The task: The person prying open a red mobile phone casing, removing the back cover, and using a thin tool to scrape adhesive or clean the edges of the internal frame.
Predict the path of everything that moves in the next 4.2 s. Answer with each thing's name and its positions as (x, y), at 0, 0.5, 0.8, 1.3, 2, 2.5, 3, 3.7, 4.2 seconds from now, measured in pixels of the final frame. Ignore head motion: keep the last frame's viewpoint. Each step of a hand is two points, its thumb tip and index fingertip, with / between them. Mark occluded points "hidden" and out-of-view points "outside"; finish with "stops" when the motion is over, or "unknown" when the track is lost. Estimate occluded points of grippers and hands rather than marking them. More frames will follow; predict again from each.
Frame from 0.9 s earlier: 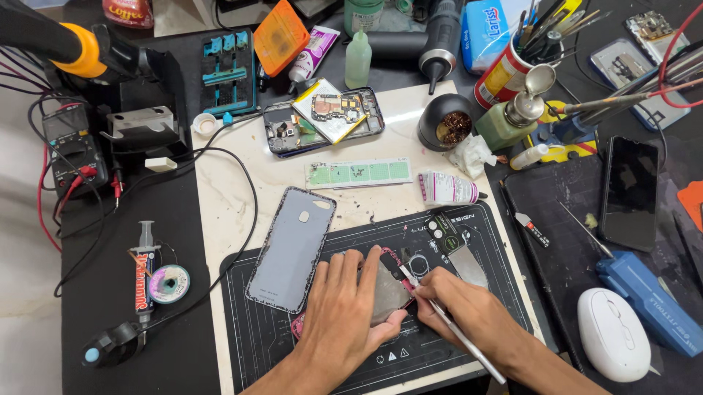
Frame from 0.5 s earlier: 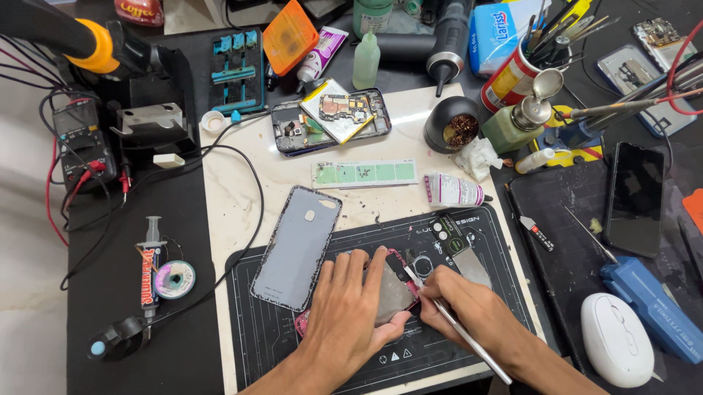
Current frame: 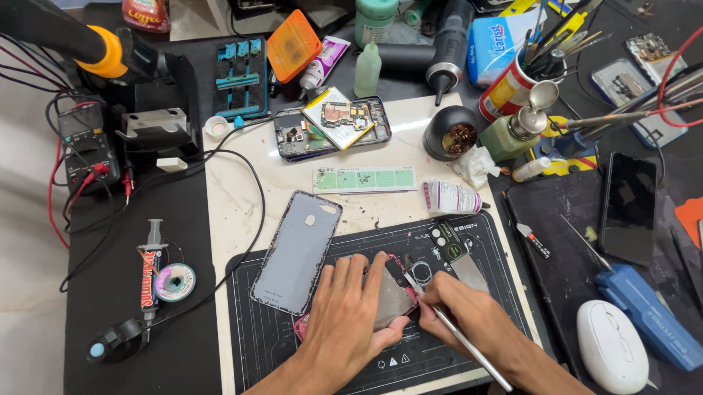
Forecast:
red phone frame with metal plate: (360, 301) (361, 299) (360, 301) (361, 301) (364, 314) (365, 314) (364, 305) stops
silver craft knife: (457, 330) (462, 338) (459, 336) (472, 325) (462, 321) (455, 309) (487, 300) (467, 330) (461, 326)
left hand: (400, 328)/(377, 255) (403, 327)/(378, 256) (401, 329)/(378, 257) (401, 329)/(376, 258) (407, 318)/(394, 265) (404, 318)/(392, 263) (404, 324)/(376, 255) (400, 321)/(369, 249) (402, 322)/(369, 255)
right hand: (421, 313)/(429, 299) (422, 316)/(429, 301) (421, 315)/(432, 302) (431, 293)/(437, 284) (423, 289)/(427, 272) (423, 288)/(434, 272) (451, 259)/(449, 251) (427, 306)/(430, 295) (424, 308)/(436, 300)

